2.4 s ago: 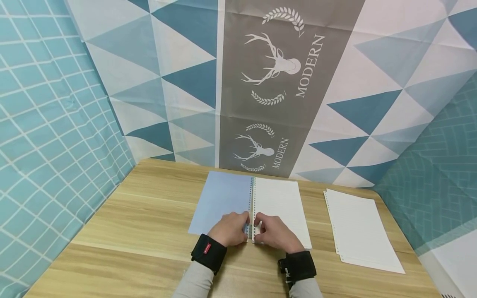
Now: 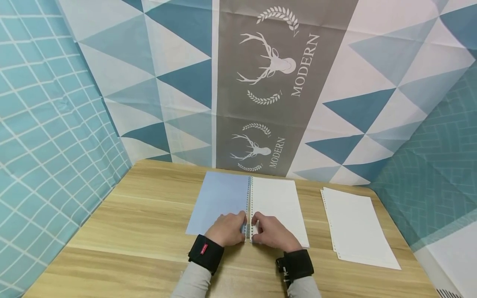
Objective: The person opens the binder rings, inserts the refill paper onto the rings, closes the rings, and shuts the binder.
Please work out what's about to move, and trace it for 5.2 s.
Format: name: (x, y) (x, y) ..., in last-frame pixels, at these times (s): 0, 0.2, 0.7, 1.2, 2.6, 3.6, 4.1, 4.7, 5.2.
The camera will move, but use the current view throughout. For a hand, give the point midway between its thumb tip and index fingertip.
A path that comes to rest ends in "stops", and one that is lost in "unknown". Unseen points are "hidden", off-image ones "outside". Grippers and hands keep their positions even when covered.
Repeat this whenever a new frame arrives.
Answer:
left hand: (239, 234) (239, 234) (240, 234) (240, 234) (245, 183) stops
right hand: (249, 235) (249, 234) (249, 234) (249, 235) (249, 186) (248, 185) (249, 186) (248, 186) (248, 181)

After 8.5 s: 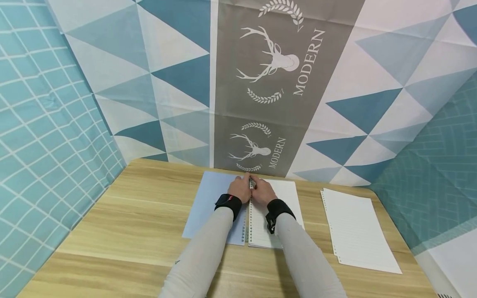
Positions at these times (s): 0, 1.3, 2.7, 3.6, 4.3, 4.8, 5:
left hand: (246, 183) (242, 182) (244, 216) stops
right hand: (247, 183) (246, 183) (245, 217) (244, 224) stops

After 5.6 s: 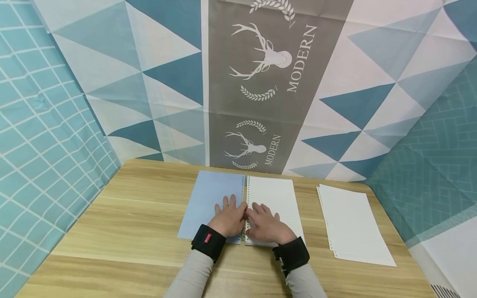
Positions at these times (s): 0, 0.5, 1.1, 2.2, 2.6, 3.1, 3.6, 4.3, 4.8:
left hand: (241, 216) (240, 221) (242, 226) (244, 197) (244, 184) (246, 185) (255, 190) (290, 219) (313, 250)
right hand: (240, 223) (240, 225) (240, 224) (249, 199) (261, 186) (260, 186) (267, 184) (317, 179) (358, 190)

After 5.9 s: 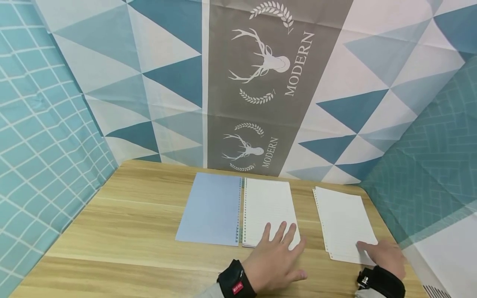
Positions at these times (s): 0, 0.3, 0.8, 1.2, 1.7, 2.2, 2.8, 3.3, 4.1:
left hand: (306, 260) (307, 266) (307, 266) (305, 268) (305, 270) (302, 273) stops
right hand: (371, 254) (371, 255) (371, 256) (375, 254) (374, 251) (370, 249) (378, 246) (386, 242) (378, 241)

